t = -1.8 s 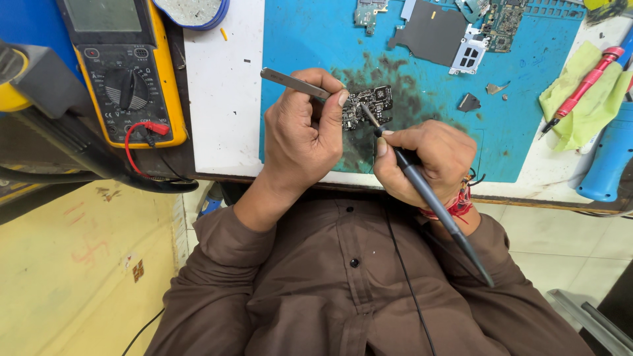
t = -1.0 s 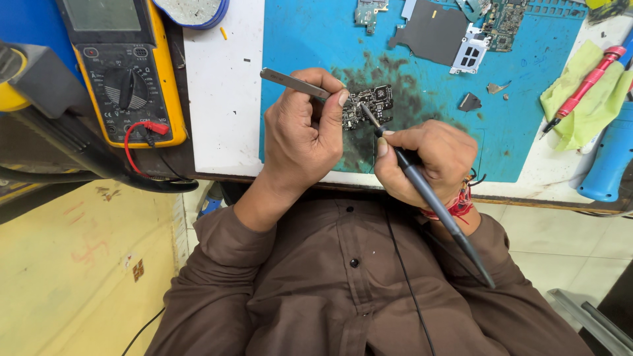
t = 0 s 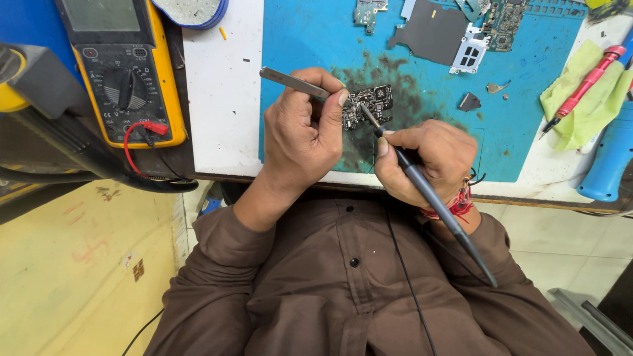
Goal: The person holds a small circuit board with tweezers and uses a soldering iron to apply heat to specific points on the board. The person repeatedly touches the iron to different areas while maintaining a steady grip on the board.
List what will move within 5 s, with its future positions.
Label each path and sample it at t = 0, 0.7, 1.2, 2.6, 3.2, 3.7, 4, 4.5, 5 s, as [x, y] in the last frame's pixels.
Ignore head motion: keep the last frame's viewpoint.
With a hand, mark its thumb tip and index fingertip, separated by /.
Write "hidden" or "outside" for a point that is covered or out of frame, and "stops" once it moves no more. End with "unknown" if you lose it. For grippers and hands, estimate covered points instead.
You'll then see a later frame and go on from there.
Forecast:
grey soldering iron: [423, 187] [422, 187] [423, 188] [435, 175] [437, 184] stops
right hand: [384, 140]/[392, 139] [384, 141]/[392, 140] [384, 142]/[393, 140] [395, 126]/[406, 116] [391, 135]/[401, 136] [392, 135]/[402, 138] stops

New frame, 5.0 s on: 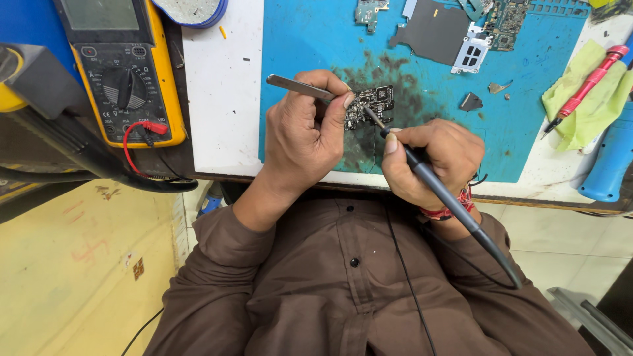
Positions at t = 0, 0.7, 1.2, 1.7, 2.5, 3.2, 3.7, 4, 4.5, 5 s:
metal tweezers: [310, 90] [309, 91] [310, 92] [310, 91] [267, 151] [309, 118] stops
grey soldering iron: [437, 186] [433, 186] [433, 187] [441, 183] [388, 137] [428, 190] stops
small black circuit board: [367, 106] [367, 107] [368, 107] [368, 106] [351, 88] [357, 91] stops
left hand: [349, 92]/[341, 91] [349, 93]/[342, 91] [349, 94]/[341, 92] [349, 94]/[341, 92] [301, 124]/[286, 116] [345, 113]/[340, 107] stops
right hand: [392, 136]/[400, 139] [390, 136]/[400, 139] [391, 139]/[401, 141] [404, 133]/[413, 132] [347, 122]/[378, 77] [387, 145]/[401, 140] [384, 148]/[396, 145] stops

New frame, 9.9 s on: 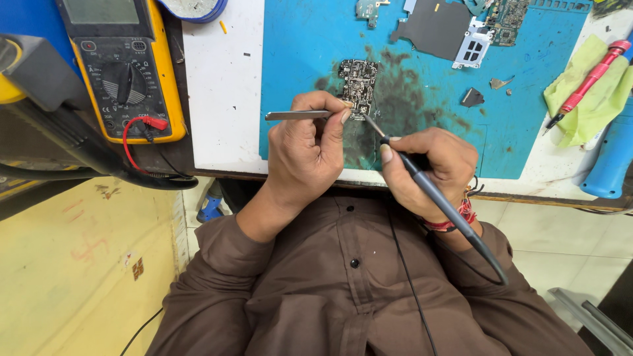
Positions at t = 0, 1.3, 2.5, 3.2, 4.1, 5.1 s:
metal tweezers: [310, 115] [309, 114] [310, 114] [303, 110] [290, 109] [310, 115]
grey soldering iron: [433, 192] [437, 195] [429, 194] [433, 175] [440, 161] [460, 181]
small black circuit board: [358, 89] [358, 89] [358, 89] [357, 86] [341, 85] [345, 92]
left hand: [345, 110]/[339, 104] [344, 109]/[339, 105] [346, 110]/[340, 106] [341, 108]/[333, 100] [328, 108]/[322, 96] [345, 109]/[341, 102]
right hand: [386, 145]/[398, 142] [390, 149]/[401, 148] [379, 151]/[390, 146] [397, 133]/[402, 117] [402, 117]/[416, 101] [395, 133]/[404, 132]

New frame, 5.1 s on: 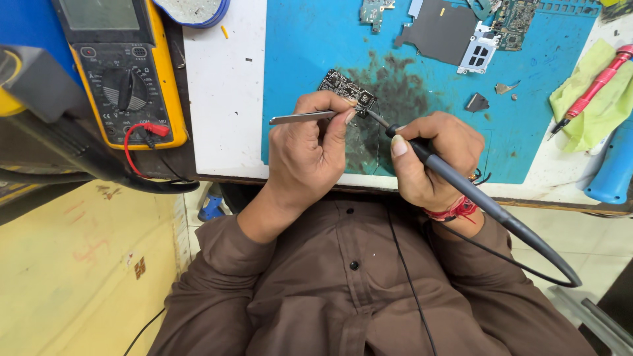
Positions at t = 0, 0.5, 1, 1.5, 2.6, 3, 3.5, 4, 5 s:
metal tweezers: [313, 117] [313, 118] [313, 117] [313, 114] outside [130, 1] [146, 22] [296, 106] [300, 110]
grey soldering iron: [463, 184] [463, 185] [466, 184] [467, 178] [390, 139] [389, 140] [422, 136] [443, 187] [435, 189]
left hand: [348, 110]/[344, 103] [349, 111]/[343, 105] [349, 111]/[343, 106] [349, 108]/[343, 102] outside outside [206, 15]/[196, 15] [336, 103]/[329, 99] [339, 107]/[333, 103]
right hand: [398, 135]/[406, 134] [398, 136]/[407, 136] [401, 134]/[409, 133] [405, 125]/[414, 124] [361, 115]/[373, 86] [359, 117]/[372, 87] [395, 103]/[421, 76] [399, 141]/[407, 131] [388, 146]/[396, 140]

